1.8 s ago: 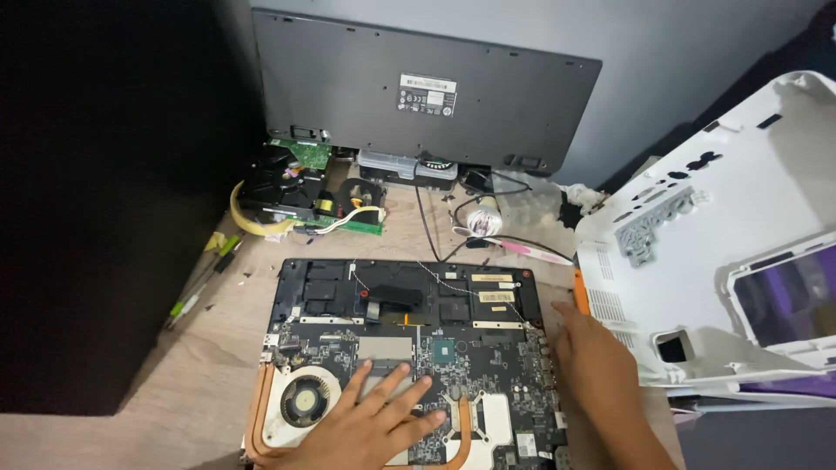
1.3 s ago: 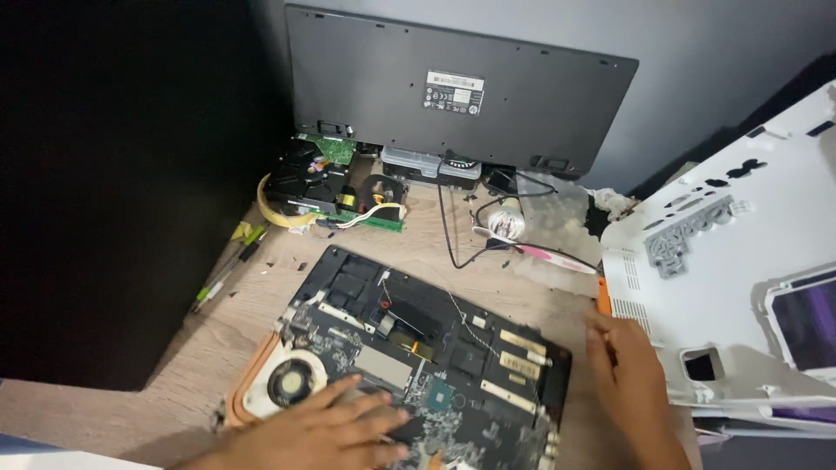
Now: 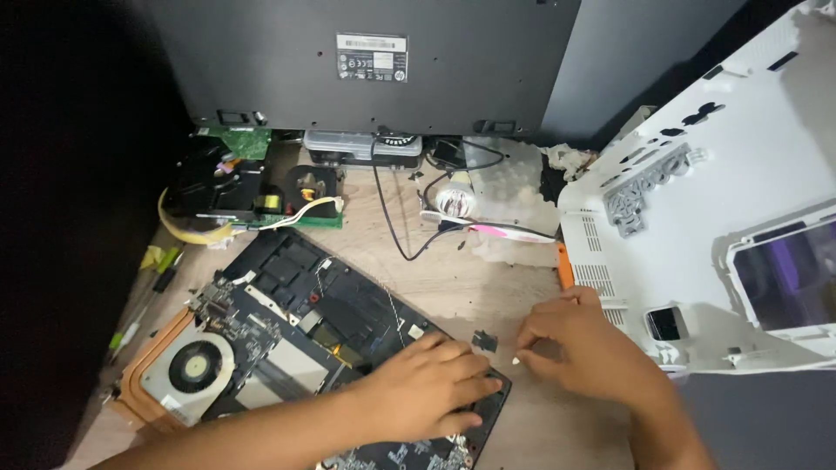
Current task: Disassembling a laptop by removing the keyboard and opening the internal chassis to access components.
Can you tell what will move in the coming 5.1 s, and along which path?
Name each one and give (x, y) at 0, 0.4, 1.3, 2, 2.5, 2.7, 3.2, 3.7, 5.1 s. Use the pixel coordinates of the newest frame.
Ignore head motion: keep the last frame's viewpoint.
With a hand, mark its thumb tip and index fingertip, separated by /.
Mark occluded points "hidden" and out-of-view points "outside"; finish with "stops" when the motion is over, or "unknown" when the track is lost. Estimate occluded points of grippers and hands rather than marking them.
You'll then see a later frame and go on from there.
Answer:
thin white-tipped stick tool: (519, 359) (514, 363) (503, 371) stops
small black plastic scrap: (485, 341) (492, 311) (499, 270) stops
right hand: (522, 356)/(522, 363) (509, 324)/(508, 327) (505, 365)/(511, 369) (514, 375)/(518, 382) (510, 368)/(516, 372) (506, 371)/(512, 373) stops

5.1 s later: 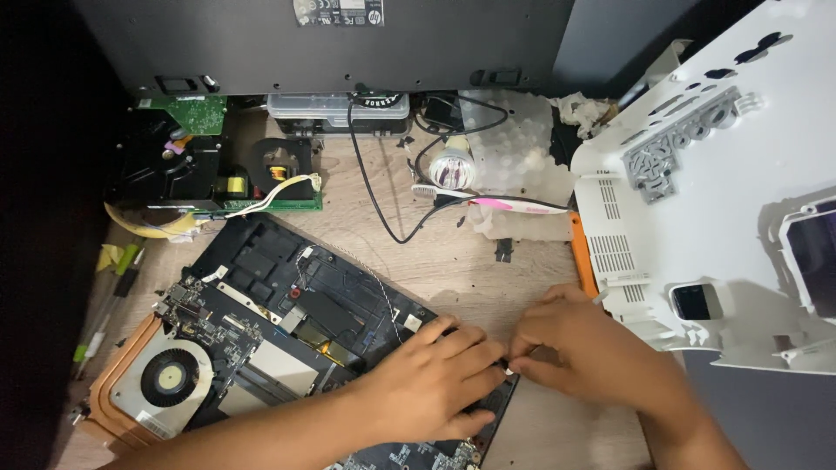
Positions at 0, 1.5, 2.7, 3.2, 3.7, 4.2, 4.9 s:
left hand: (492, 416)/(504, 371) (491, 414)/(508, 365) (490, 414)/(494, 359) (489, 413)/(495, 359) (489, 412)/(491, 358) (489, 414)/(496, 356) (488, 415)/(504, 376)
right hand: (509, 366)/(519, 371) (517, 358)/(527, 363) (521, 363)/(524, 364) (516, 367)/(518, 368) (507, 366)/(511, 371) (519, 366)/(525, 375) (518, 368)/(535, 378)

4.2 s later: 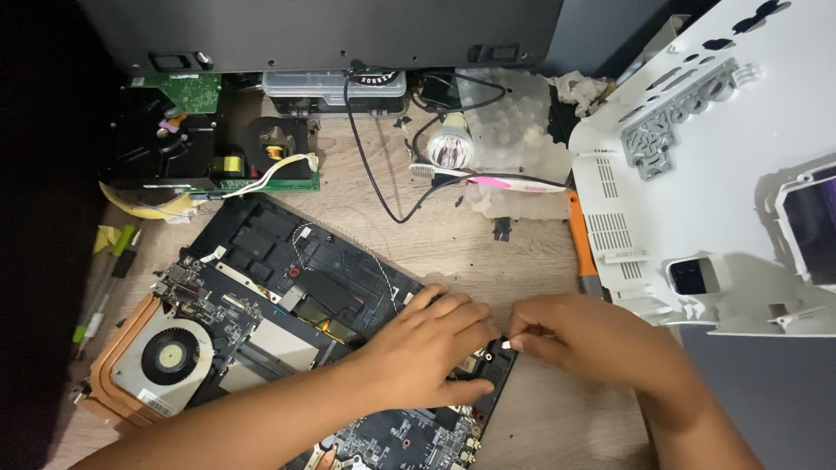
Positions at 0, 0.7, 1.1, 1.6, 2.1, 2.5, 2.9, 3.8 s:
opened laptop with exposed motherboard: (303, 358) (303, 358) (303, 358) (303, 358) (303, 358) (315, 357) (322, 379) (333, 381)
thin white-tipped stick tool: (507, 345) (515, 340) (517, 339) (514, 339) (506, 310) (500, 288) (506, 250) (514, 232)
left hand: (489, 386)/(496, 330) (489, 386)/(504, 349) (489, 386)/(507, 344) (490, 386)/(503, 345) (488, 415)/(514, 369) outside/(400, 438) outside/(406, 455) (376, 461)/(390, 386)
right hand: (519, 341)/(525, 349) (518, 342)/(535, 351) (527, 336)/(540, 347) (525, 337)/(530, 344) (513, 292)/(517, 294) (505, 292)/(516, 297) (514, 265)/(511, 257) (525, 246)/(516, 225)

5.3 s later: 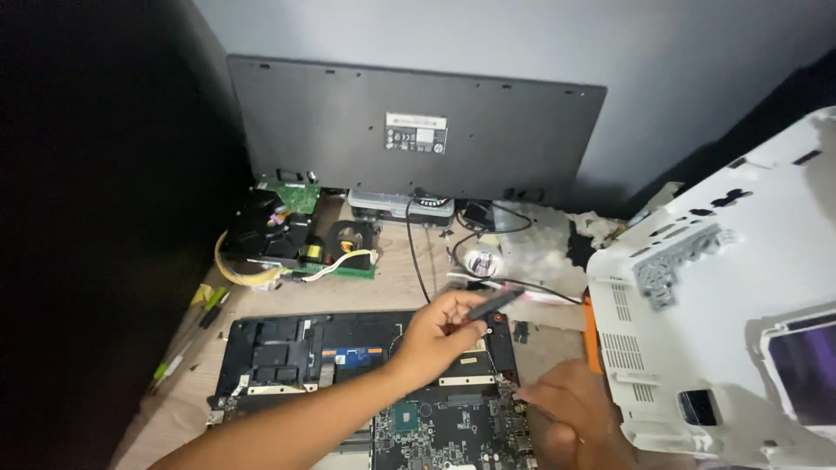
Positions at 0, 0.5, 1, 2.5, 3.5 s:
black laptop speaker with wire: (492, 304) (480, 309) (500, 344) (502, 344) (507, 356)
thin white-tipped stick tool: hidden (540, 327) (513, 331) stops
left hand: (480, 329)/(486, 306) (474, 317)/(463, 301) (494, 347)/(502, 329) (485, 348)/(498, 335) (488, 364)/(510, 344)
right hand: (549, 426)/(522, 395) (550, 343)/(545, 326) (526, 346)/(516, 328) (517, 350)/(514, 323) (520, 350)/(515, 332)

